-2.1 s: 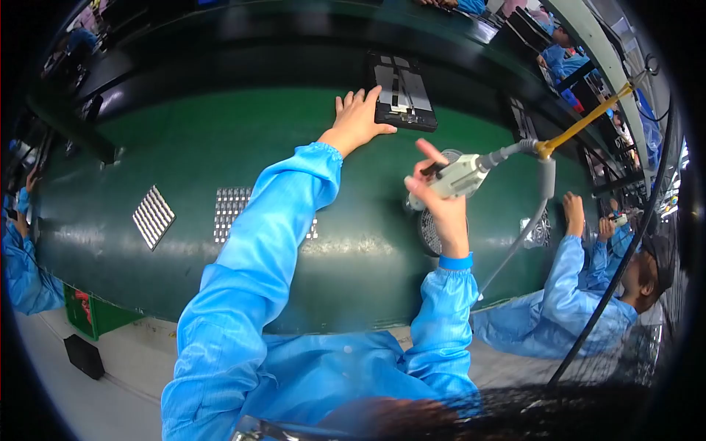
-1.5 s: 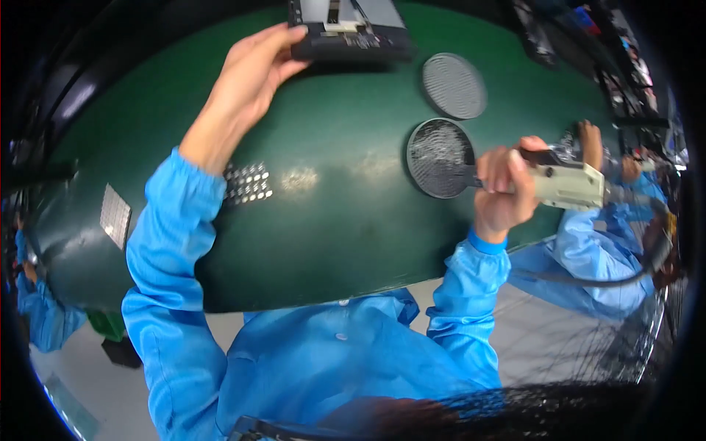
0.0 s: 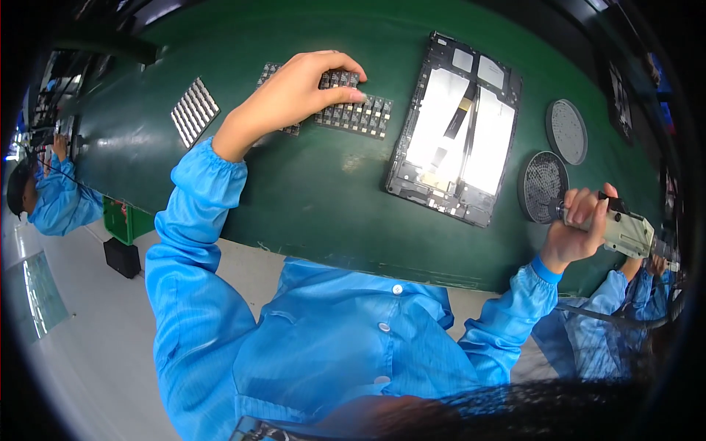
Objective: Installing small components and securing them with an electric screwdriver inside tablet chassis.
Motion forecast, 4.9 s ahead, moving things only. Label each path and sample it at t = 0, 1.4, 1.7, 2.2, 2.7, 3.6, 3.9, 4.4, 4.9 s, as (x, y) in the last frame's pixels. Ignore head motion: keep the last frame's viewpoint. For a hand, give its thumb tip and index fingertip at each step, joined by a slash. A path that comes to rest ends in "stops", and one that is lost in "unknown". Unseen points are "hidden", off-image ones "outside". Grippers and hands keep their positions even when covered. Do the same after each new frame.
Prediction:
electric screwdriver: (618, 230) (626, 245) (611, 238) (605, 236) (605, 231) (541, 111) (497, 98) (482, 92) (515, 106)
partial panel of small circuit boards: (353, 108) (333, 91) stops
small circuit board: hidden (412, 133) (390, 141) (391, 142) (391, 146) (412, 141) (415, 142) (417, 144) (408, 143)
left hand: (359, 99)/(359, 78) (409, 151)/(416, 133) (389, 144)/(384, 125) (384, 147)/(390, 107) (385, 150)/(392, 111) (406, 149)/(409, 107) (404, 150)/(409, 109) (404, 152)/(409, 111) (399, 149)/(403, 113)
right hand: (604, 206)/(604, 182) (614, 224)/(614, 194) (587, 207)/(599, 189) (585, 210)/(599, 191) (582, 204)/(594, 184) (500, 91)/(509, 50) (472, 93)/(471, 46) (447, 90)/(452, 47) (407, 95)/(417, 67)

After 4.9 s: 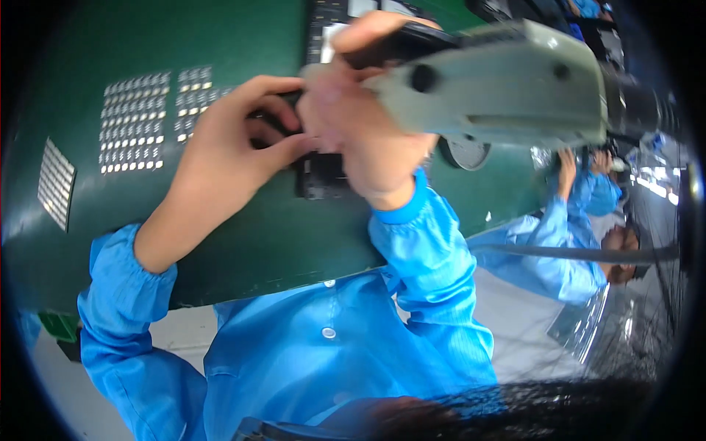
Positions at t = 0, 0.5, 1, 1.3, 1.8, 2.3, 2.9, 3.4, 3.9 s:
electric screwdriver: (485, 88) (576, 193) (560, 187) (559, 188) (557, 186) (560, 190) (567, 188) (437, 151) (443, 189)
small circuit board: (315, 132) (303, 133) (295, 135) (298, 136) (301, 135) (304, 133) hidden hidden hidden
left hand: (306, 144)/(300, 94) (302, 142)/(297, 89) (291, 143)/(286, 87) (292, 144)/(289, 89) (298, 144)/(295, 90) (301, 143)/(297, 89) (317, 134)/(310, 90) (309, 130)/(302, 100) (318, 142)/(313, 110)
right hand: (316, 80)/(334, 37) (547, 163)/(563, 143) (528, 156)/(541, 138) (526, 156)/(538, 144) (523, 156)/(533, 143) (521, 159)/(533, 143) (504, 147)/(537, 82) (374, 124)/(377, 51) (379, 146)/(384, 84)

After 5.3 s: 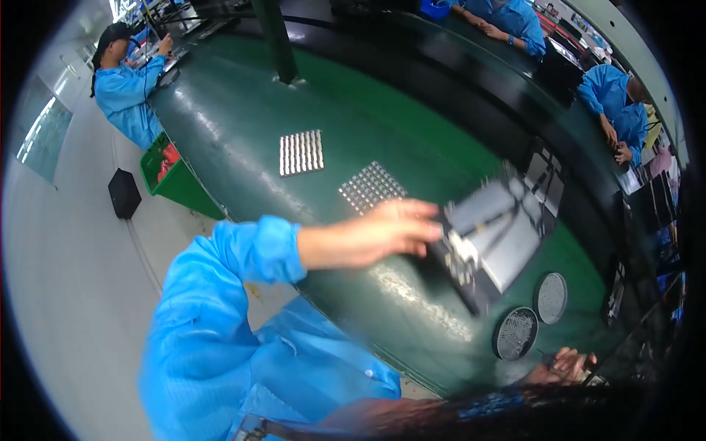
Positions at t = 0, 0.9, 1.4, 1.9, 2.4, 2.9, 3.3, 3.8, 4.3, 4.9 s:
electric screwdriver: (585, 375) (568, 387) (565, 375) (563, 368) (567, 372) (564, 368) (564, 371) (563, 370) (577, 335) (549, 306)
black tablet chassis: (493, 240) (471, 145) (471, 145) (471, 145) (471, 145) (471, 145) (471, 145) hidden hidden hidden
black tablet chassis: (543, 179) (522, 197) (510, 230) (478, 276) (476, 287) stops
partial panel of small circuit boards: (404, 228) (404, 228) (404, 228) (404, 228) (404, 228) (404, 241) (407, 240) (414, 240) (414, 241) (419, 235)
small circuit board: hidden hidden hidden hidden hidden hidden hidden hidden (419, 224) (443, 293)
left hand: (432, 229)/(438, 212) (518, 197)/(527, 170) (491, 200)/(490, 200) (427, 276)/(429, 253) (421, 253)/(436, 231) (409, 220)/(422, 201) (401, 226)/(412, 205) (415, 222)/(423, 208) (417, 221)/(422, 215) (440, 292)/(438, 286)
right hand: (584, 360)/(592, 348) (556, 363)/(570, 355) (549, 351)/(563, 345) (547, 347)/(559, 342) (550, 353)/(563, 341) (547, 345)/(560, 338) (548, 348)/(560, 340) (548, 346)/(558, 341) (564, 316)/(580, 287) (531, 286)/(541, 259)

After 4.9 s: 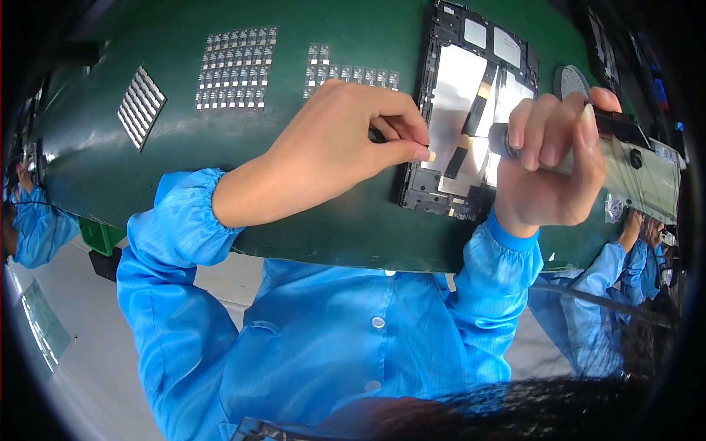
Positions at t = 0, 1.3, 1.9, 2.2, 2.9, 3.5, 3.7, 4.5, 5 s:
electric screwdriver: (629, 171) (567, 143) (576, 138) (555, 112) (627, 251) (624, 240) (626, 238) (568, 196) (555, 192)
small circuit board: (426, 153) (425, 145) hidden hidden (400, 145) (401, 145) (411, 145) (426, 134) (426, 135)
left hand: (420, 153)/(412, 143) (412, 149)/(408, 119) (416, 153)/(409, 121) (408, 147)/(404, 115) (394, 151)/(389, 119) (395, 151)/(390, 121) (407, 156)/(401, 124) (416, 140)/(404, 120) (413, 141)/(404, 121)
right hand: (591, 125)/(587, 67) (498, 103)/(506, 47) (455, 93)/(485, 69) (428, 105)/(455, 74) (604, 205)/(620, 190) (595, 193)/(608, 187) (599, 196)/(616, 182) (502, 153)/(529, 91) (497, 148)/(516, 85)

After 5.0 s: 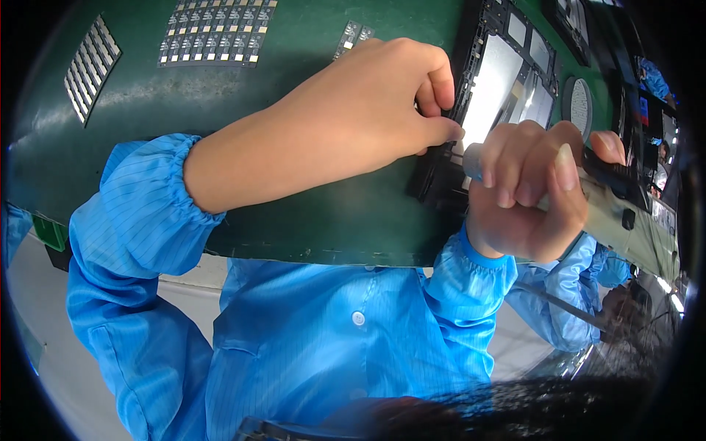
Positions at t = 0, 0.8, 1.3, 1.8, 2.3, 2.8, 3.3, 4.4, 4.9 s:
electric screwdriver: (620, 226) (631, 241) (629, 269) (630, 268) (628, 238) (618, 221) (611, 203) hidden (618, 252)
black tablet chassis: (499, 105) (499, 105) (499, 105) (499, 105) (499, 105) (499, 105) (499, 105) (520, 112) hidden
left hand: (443, 128)/(433, 103) (453, 132)/(443, 113) (455, 170)/(462, 157) (451, 168)/(459, 153) (440, 147)/(442, 112) (439, 127)/(433, 100) (439, 124)/(432, 98) (477, 143)/(472, 76) unknown
right hand: (572, 170)/(608, 125) (593, 193)/(622, 164) (619, 246)/(628, 215) (616, 234)/(599, 229) (592, 197)/(629, 163) (572, 180)/(607, 136) (542, 137)/(566, 110) (610, 221)/(620, 206) (612, 222)/(624, 207)

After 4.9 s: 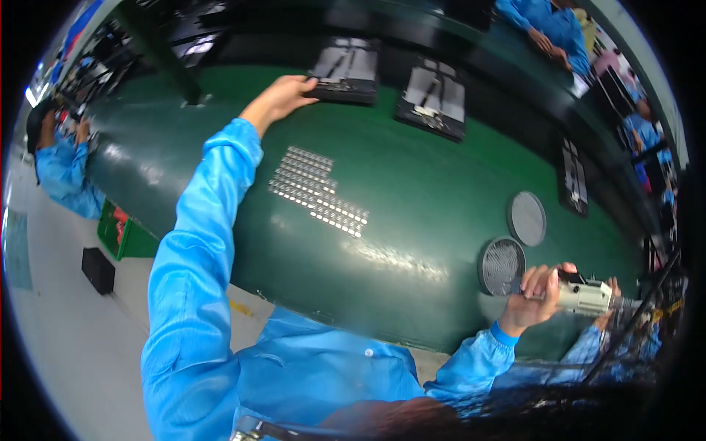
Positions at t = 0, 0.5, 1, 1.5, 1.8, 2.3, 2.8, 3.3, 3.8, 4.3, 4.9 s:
electric screwdriver: (576, 295) (580, 319) (570, 307) (567, 297) (567, 297) (564, 306) (548, 265) (520, 244) (512, 238) (505, 218) (492, 217)
black tablet chassis: (432, 98) (439, 113) (450, 152) (455, 224) (451, 227) (439, 216) stops
partial panel of small circuit boards: (340, 214) (340, 214) (340, 214) (340, 214) (340, 214) (340, 214) (349, 213) (360, 219) stops
small circuit board: hidden hidden hidden hidden hidden hidden hidden (359, 184) (358, 189) (408, 224) (404, 223)
left hand: (315, 79)/(321, 81) (410, 117)/(405, 94) (407, 128)/(413, 134) (401, 237)/(399, 217) (399, 248)/(396, 222) (351, 202)/(369, 176) (340, 216)/(349, 183) (357, 197)/(362, 181) (357, 187)/(355, 181) (404, 226)/(404, 221) (401, 230)/(398, 215)
right hand: (556, 274)/(567, 257) (558, 300)/(572, 288) (542, 286)/(556, 275) (539, 278)/(552, 267) (538, 279)/(550, 269) (541, 292)/(550, 276) (523, 254)/(532, 224) (488, 233)/(497, 206) (480, 225)/(487, 199) (473, 206)/(474, 180) (468, 204)/(469, 177)

